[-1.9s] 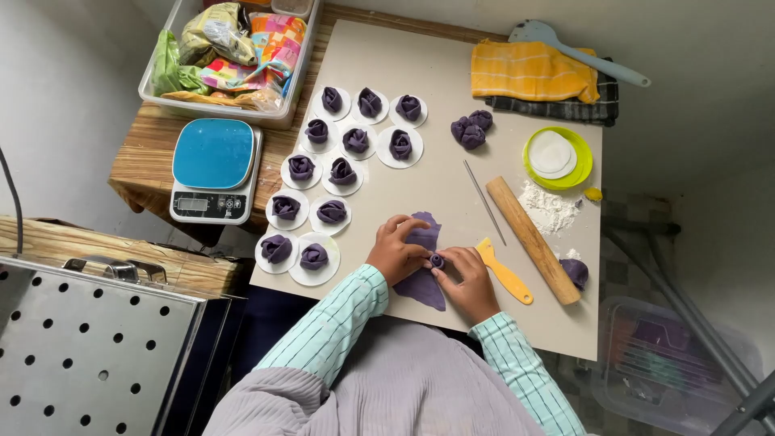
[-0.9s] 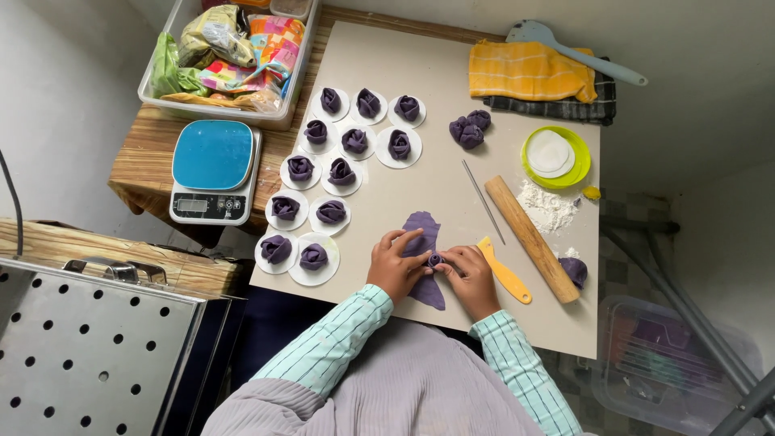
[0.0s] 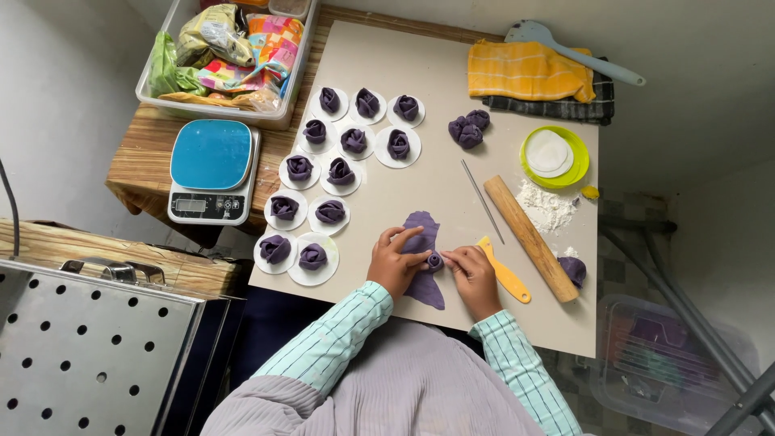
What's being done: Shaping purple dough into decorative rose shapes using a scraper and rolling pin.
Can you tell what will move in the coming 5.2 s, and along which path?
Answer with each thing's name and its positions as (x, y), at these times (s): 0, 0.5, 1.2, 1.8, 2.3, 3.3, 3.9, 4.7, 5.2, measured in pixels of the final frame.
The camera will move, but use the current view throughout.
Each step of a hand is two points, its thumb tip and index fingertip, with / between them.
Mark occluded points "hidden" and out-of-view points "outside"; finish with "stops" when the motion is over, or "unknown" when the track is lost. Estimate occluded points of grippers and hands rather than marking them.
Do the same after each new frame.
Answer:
yellow plastic scraper: (503, 270) (503, 270) (495, 265) (490, 291) (477, 295) (455, 246) (457, 243) (457, 207) (458, 247)
left hand: (427, 266)/(428, 253) (422, 262)/(429, 252) (417, 256)/(424, 237) (429, 273)/(431, 251) (428, 269)/(429, 249) (430, 270)/(423, 233) stops
right hand: (447, 258)/(441, 253) (466, 286)/(445, 264) (492, 283)/(505, 268) (503, 310)/(497, 290) (485, 309)/(482, 289) (462, 254)/(461, 250) (464, 248)/(461, 243) (462, 209)/(464, 212) (464, 253)/(467, 254)

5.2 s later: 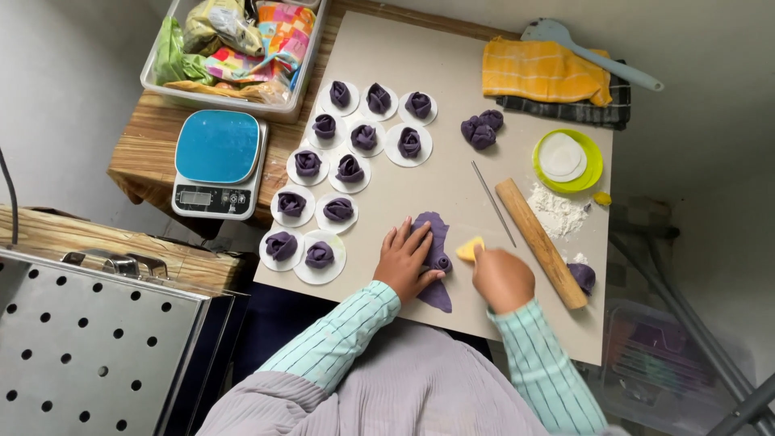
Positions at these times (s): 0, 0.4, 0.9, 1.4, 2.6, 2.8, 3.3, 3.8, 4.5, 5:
yellow plastic scraper: (473, 251) (475, 202) (483, 289) (478, 244) (467, 249) (466, 236) (468, 235) (487, 258) (481, 324) (477, 326)
left hand: (443, 274)/(431, 234) (444, 276)/(431, 234) (447, 283)/(433, 234) (446, 285)/(432, 235) (449, 283)/(435, 232) (449, 282)/(435, 233) (449, 283)/(434, 232) (427, 286)/(416, 242) (427, 279)/(392, 237) (421, 276)/(394, 238)
right hand: (478, 256)/(481, 257) (480, 207)/(481, 208) (493, 307)/(488, 286) (483, 254)/(482, 243) (472, 252)/(475, 250) (475, 245)/(475, 233) (475, 240)/(479, 233) (491, 276)/(490, 256) (494, 345)/(486, 317) (491, 345)/(484, 318)

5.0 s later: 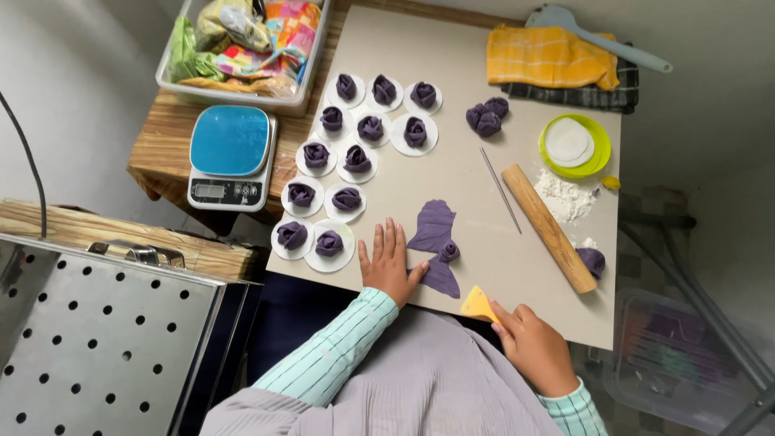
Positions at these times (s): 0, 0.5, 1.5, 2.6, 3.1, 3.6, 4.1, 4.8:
yellow plastic scraper: (483, 309) (470, 304) (467, 310) (434, 293) (433, 292) (499, 282) (530, 264) (530, 264)
left hand: (427, 261)/(399, 225) (412, 257)/(389, 226) (401, 255)/(391, 227) (392, 254)/(390, 228) (396, 285)/(416, 250) (418, 264)/(436, 254) (431, 264)/(435, 261) (436, 254)/(443, 252)
right hand: (497, 327)/(490, 301) (484, 327)/(481, 304) (478, 319)/(480, 315) (443, 301)/(445, 300) (446, 303)/(445, 301) (518, 298)/(517, 293) (436, 295)/(455, 268) (467, 265)/(462, 257)

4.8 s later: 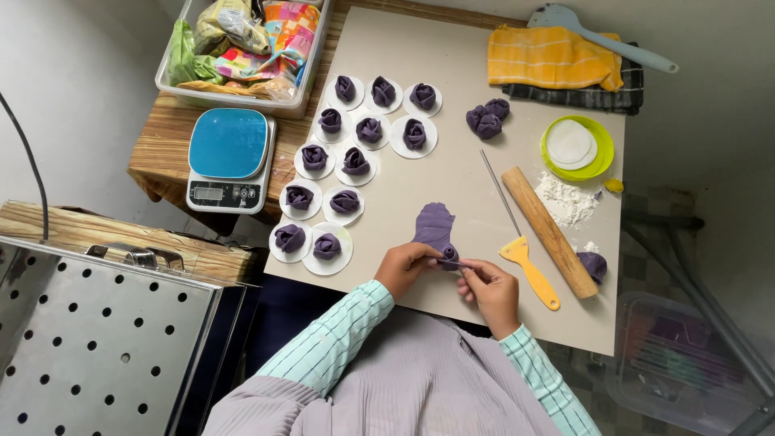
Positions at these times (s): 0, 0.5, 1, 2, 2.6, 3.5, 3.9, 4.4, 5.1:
left hand: (434, 259)/(441, 257) (440, 252)/(440, 252) (436, 255)/(440, 246) (429, 248)/(436, 244) (434, 237)/(438, 232) (429, 285)/(435, 232) (428, 271)/(439, 222) (424, 263)/(446, 223) (426, 269)/(441, 221)
right hand: (465, 270)/(460, 262) (464, 255)/(463, 253) (465, 252)/(466, 243) (461, 245)/(453, 243) (446, 256)/(449, 242) (447, 257)/(453, 244) (448, 257)/(459, 240) (449, 257)/(456, 240) (447, 258)/(460, 229)

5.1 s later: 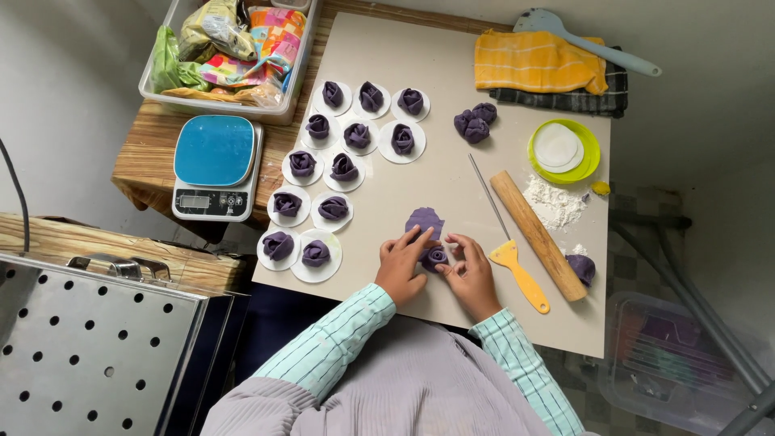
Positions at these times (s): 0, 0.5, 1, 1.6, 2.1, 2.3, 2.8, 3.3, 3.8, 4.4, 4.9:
yellow plastic scraper: (519, 275) (519, 275) (519, 275) (519, 275) (519, 275) (519, 275) (519, 275) (519, 275) (519, 275) (516, 285) (481, 242)
left hand: (416, 276)/(430, 228) (419, 278)/(426, 228) (423, 255)/(426, 246) (435, 263)/(438, 244) (428, 266)/(431, 251) (427, 265)/(431, 249) (433, 285)/(428, 253) (429, 284)/(427, 257) (416, 293)/(420, 270) (417, 277)/(409, 250) (403, 253)/(401, 226)
right hand: (436, 265)/(449, 236) (436, 265)/(448, 238) (449, 255)/(445, 250) (440, 263)/(441, 244) (447, 259)/(447, 253) (449, 256)/(448, 251) (435, 266)/(438, 238) (437, 268)/(447, 244) (461, 266)/(470, 256) (520, 298)/(527, 287) (490, 254)/(486, 243)

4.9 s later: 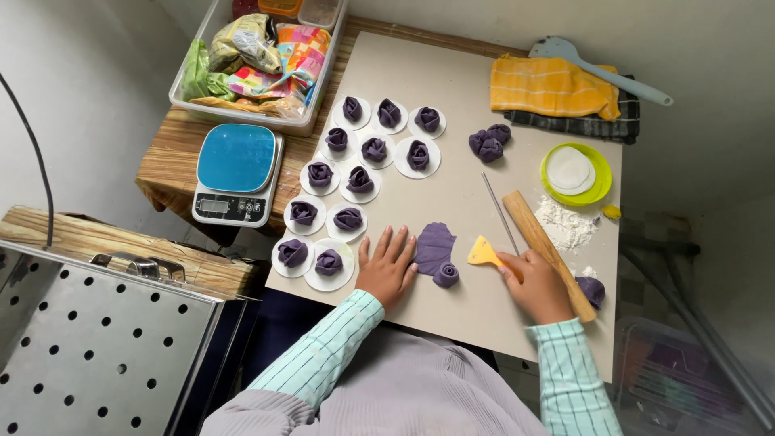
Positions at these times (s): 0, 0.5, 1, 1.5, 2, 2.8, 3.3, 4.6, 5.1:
yellow plastic scraper: (493, 258) (483, 232) (468, 221) (467, 218) (473, 217) (458, 217) (451, 218) hidden (475, 209)
left hand: (416, 265)/(415, 238) (418, 264)/(415, 237) (409, 258)/(404, 232) (406, 257)/(404, 231) (408, 256)/(405, 231) (412, 259)/(404, 230) (407, 258)/(403, 230) (424, 266)/(416, 243) (427, 258)/(424, 259)
right hand: (502, 270)/(498, 259) (493, 238)/(486, 235) (481, 223)/(471, 221) (477, 218)/(471, 213) (487, 216)/(484, 215) (468, 213)/(466, 210) (458, 216)/(455, 211) (438, 221)/(439, 228) (480, 213)/(474, 197)

